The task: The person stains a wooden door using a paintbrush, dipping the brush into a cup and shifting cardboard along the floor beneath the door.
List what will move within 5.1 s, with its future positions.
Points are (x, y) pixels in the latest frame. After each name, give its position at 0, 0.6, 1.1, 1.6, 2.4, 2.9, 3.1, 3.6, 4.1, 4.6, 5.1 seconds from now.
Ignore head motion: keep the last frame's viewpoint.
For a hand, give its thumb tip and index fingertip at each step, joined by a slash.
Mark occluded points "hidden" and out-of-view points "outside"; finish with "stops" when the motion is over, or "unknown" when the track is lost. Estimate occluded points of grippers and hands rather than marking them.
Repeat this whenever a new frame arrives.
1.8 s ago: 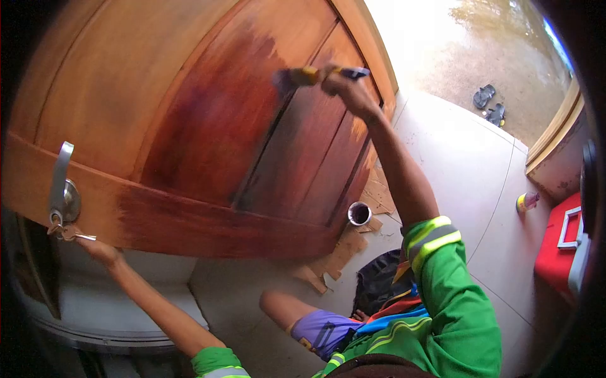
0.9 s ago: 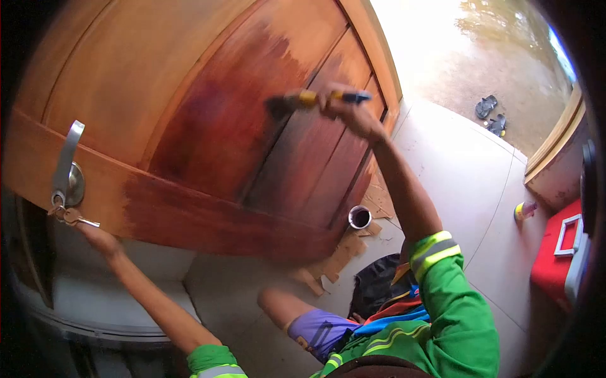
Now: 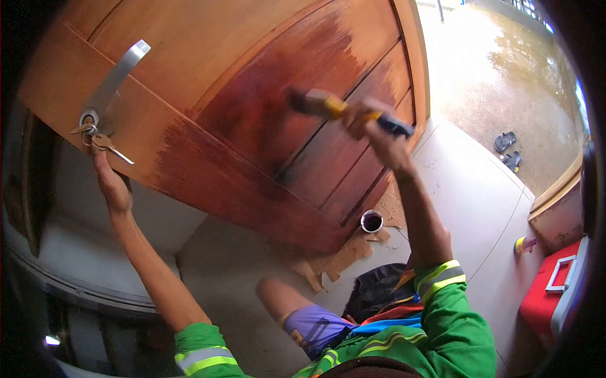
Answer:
paintbrush with yellow and blue handle: (339, 109) (304, 78) (325, 38) (287, 123) (372, 53) (344, 132) (303, 199) (318, 142) (416, 188) (397, 201) (379, 207)
wooden panel door: (248, 104) (240, 98) (245, 88) (253, 88) (254, 102) (253, 120) (252, 118) (239, 115) (251, 133) (265, 150) hidden
left hand: (94, 150)/(104, 130) (92, 148)/(103, 128) (92, 160)/(103, 140) (94, 162)/(107, 144) (89, 173)/(90, 158) (87, 162)/(93, 146) (86, 159)/(98, 142) (96, 165)/(106, 147) (91, 170)/(96, 148) (118, 164)/(118, 150) unknown
right hand: (358, 124)/(347, 123) (325, 86)/(311, 82) (342, 39)/(333, 45) (302, 141)/(290, 129) (366, 70)/(363, 65) (344, 156)/(339, 146) (314, 226)/(304, 214) (304, 182)/(305, 162) (421, 196)/(412, 192) (398, 199)/(402, 200) (384, 205)/(385, 208)

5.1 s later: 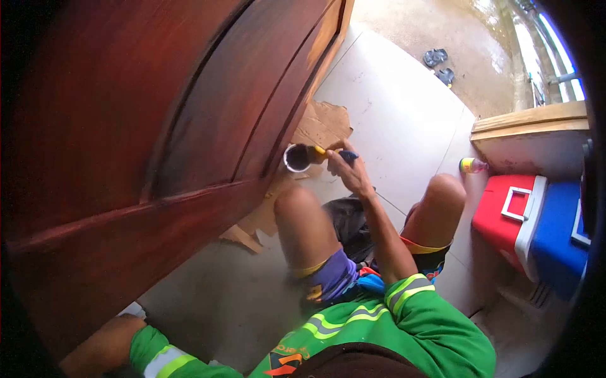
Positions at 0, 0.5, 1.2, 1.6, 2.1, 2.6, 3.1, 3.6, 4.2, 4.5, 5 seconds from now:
paintbrush with yellow and blue handle: (322, 154) (348, 122) (385, 91) (370, 106) (315, 145) (344, 119) (355, 99) (350, 107) (349, 120) stops
wooden panel door: hidden hidden (176, 156) (190, 148) (181, 154) (186, 134) stops
right hand: (330, 150)/(329, 152) (357, 123)/(348, 125) (395, 88)/(385, 94) (380, 100)/(372, 107) (319, 145)/(316, 141) (361, 116)/(350, 117) (358, 129)/(359, 103) (371, 96)/(368, 80) (369, 83)/(362, 71) (374, 80)/(367, 67) (375, 82)/(369, 71)

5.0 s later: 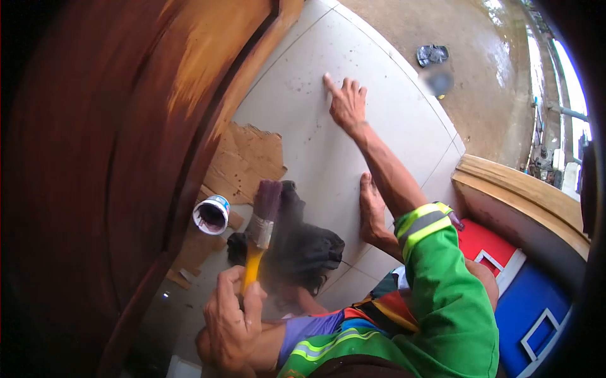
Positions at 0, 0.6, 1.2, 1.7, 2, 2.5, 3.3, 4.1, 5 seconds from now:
paintbrush with yellow and blue handle: (257, 248) (254, 254) (242, 258) (241, 252) (242, 254) (247, 256) (249, 206) (260, 278) (211, 239)
left hand: (250, 283)/(245, 275) (249, 288)/(243, 280) (241, 291)/(235, 283) (240, 283)/(235, 275) (243, 286)/(235, 276) (245, 288)/(239, 279) (250, 240)/(244, 233) (189, 359)/(199, 346) unknown
right hand: (335, 95)/(329, 76) (337, 90)/(330, 70) (348, 83)/(342, 65) (355, 76)/(344, 57) (359, 70)/(352, 54) (347, 72)/(343, 58) (368, 199)/(328, 200) (260, 296)/(258, 276) (208, 245)/(203, 235)

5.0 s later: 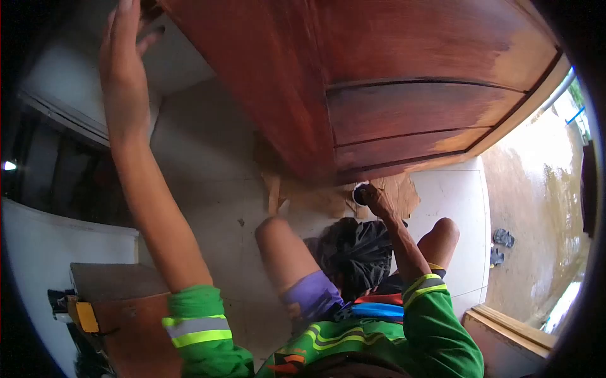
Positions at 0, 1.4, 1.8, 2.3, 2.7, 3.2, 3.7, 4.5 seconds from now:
paintbrush with yellow and blue handle: (365, 194) (376, 190) (379, 192) (409, 200) (404, 200) (433, 214) (467, 222) (509, 228)
small white cup of stain: (362, 195) (365, 193) (365, 195) (395, 200) (390, 197) (419, 209) (450, 218) (493, 224)
torn brown cardboard: (336, 198) (343, 200) (346, 196) (370, 198) (363, 198) (394, 198) stops
black cloth garment: (352, 253) (352, 253) (352, 253) (352, 253) (352, 253) (352, 253) (359, 262) (441, 227)
left hand: (121, 6)/outside (279, 205)/(267, 196) (283, 206)/(274, 195) (308, 210)/(299, 200) (303, 211)/(293, 204) (370, 246)/(379, 224) (387, 234)/(392, 225) (480, 199)/(486, 195)
right hand: (361, 193)/(361, 189) (374, 188)/(377, 189) (378, 190)/(381, 194) (412, 195)/(412, 201) (409, 195)/(407, 202) (441, 209)/(435, 216) (473, 218)/(469, 223) (517, 226)/(511, 225)

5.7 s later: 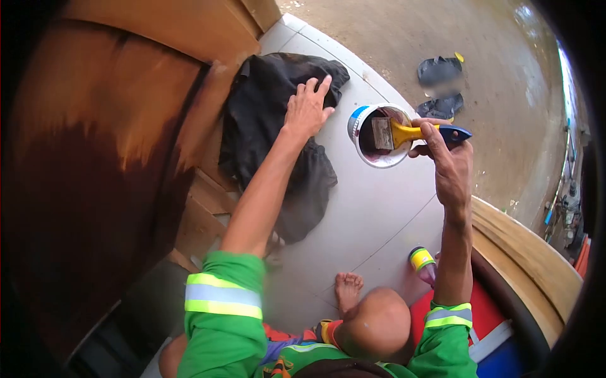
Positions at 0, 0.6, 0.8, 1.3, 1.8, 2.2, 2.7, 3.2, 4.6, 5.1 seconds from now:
paintbrush with yellow and blue handle: (407, 133) (405, 138) (406, 134) (406, 135) (408, 136) (407, 135) (394, 160) (406, 161) stops
small white cup of stain: (380, 135) (379, 138) (381, 135) (382, 134) (382, 136) (380, 136) (374, 161) (392, 156) stops
black cloth garment: (276, 137) (313, 110) (318, 108) (315, 104) (310, 93) (303, 97) (304, 77) (304, 77) (311, 92) (308, 91)
left hand: (326, 107)/(323, 78) (324, 50)/(316, 38) (284, 68)/(283, 52) (312, 50)/(313, 35) (295, 50)/(288, 29) (249, 95)/(239, 73) (317, 131)/(323, 99) (350, 131)/(352, 99) (284, 50)/(269, 36) (269, 80)/(253, 61)
right hand: (426, 124)/(417, 123) (424, 130)/(416, 130) (426, 126)/(416, 126) (427, 128)/(417, 128) (427, 131)/(418, 130) (425, 127)/(415, 127) (407, 155)/(401, 156) (419, 158)/(414, 158) stops

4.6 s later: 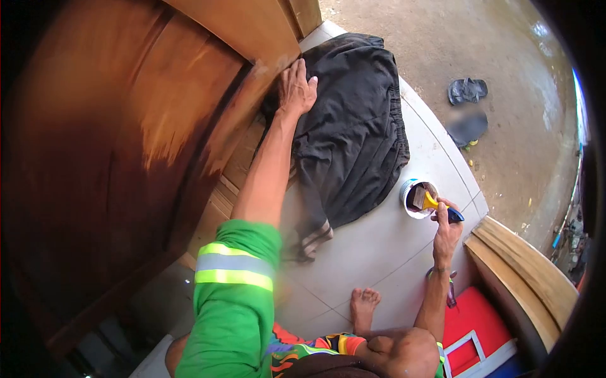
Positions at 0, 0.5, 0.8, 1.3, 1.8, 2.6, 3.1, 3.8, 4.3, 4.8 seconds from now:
paintbrush with yellow and blue handle: (432, 203) (434, 206) (434, 210) (436, 215) (435, 217) (439, 220) (434, 225) (435, 223) (294, 208) (21, 169)
black cloth garment: (346, 128) (343, 128) (348, 129) (347, 133) (342, 138) (352, 139) (339, 140) stops
left hand: (317, 77)/(300, 59) (301, 110)/(284, 88) (311, 102)/(296, 76) (310, 153)/(299, 121) (265, 140)/(266, 132) (299, 164)/(288, 138) (201, 271)/(194, 246) (179, 366)/(161, 328) (209, 354)/(193, 318) (132, 341)/(115, 309)
right hand: (441, 204)/(438, 200) (442, 209)/(439, 202) (442, 213)/(439, 206) (441, 223)/(439, 219) (441, 222)/(439, 217) (442, 232)/(440, 225) (439, 246)/(436, 239) (440, 246)/(434, 229) (311, 246)/(302, 209) (55, 231)/(32, 164)

